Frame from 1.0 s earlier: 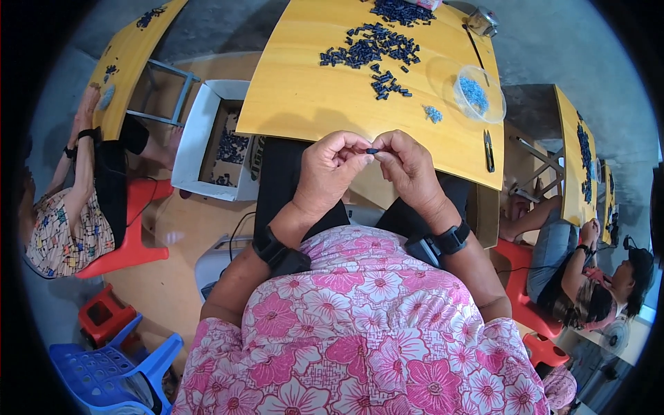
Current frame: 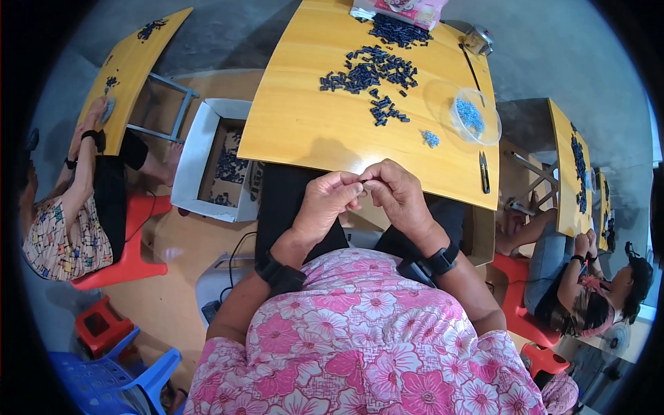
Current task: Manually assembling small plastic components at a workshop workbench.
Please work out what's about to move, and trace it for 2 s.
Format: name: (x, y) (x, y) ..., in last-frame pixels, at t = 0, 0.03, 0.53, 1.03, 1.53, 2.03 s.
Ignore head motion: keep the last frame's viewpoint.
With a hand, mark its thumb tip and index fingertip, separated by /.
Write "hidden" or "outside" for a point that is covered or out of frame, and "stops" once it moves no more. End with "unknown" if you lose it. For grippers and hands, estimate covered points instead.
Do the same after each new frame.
left hand: (359, 185)/(362, 183) (358, 185)/(363, 184) (359, 194)/(362, 190) (362, 198)/(366, 195) stops
right hand: (367, 186)/(366, 181) (367, 186)/(366, 180) (397, 170)/(397, 164) (421, 159)/(424, 148) (424, 156)/(429, 149) (425, 155)/(429, 148)

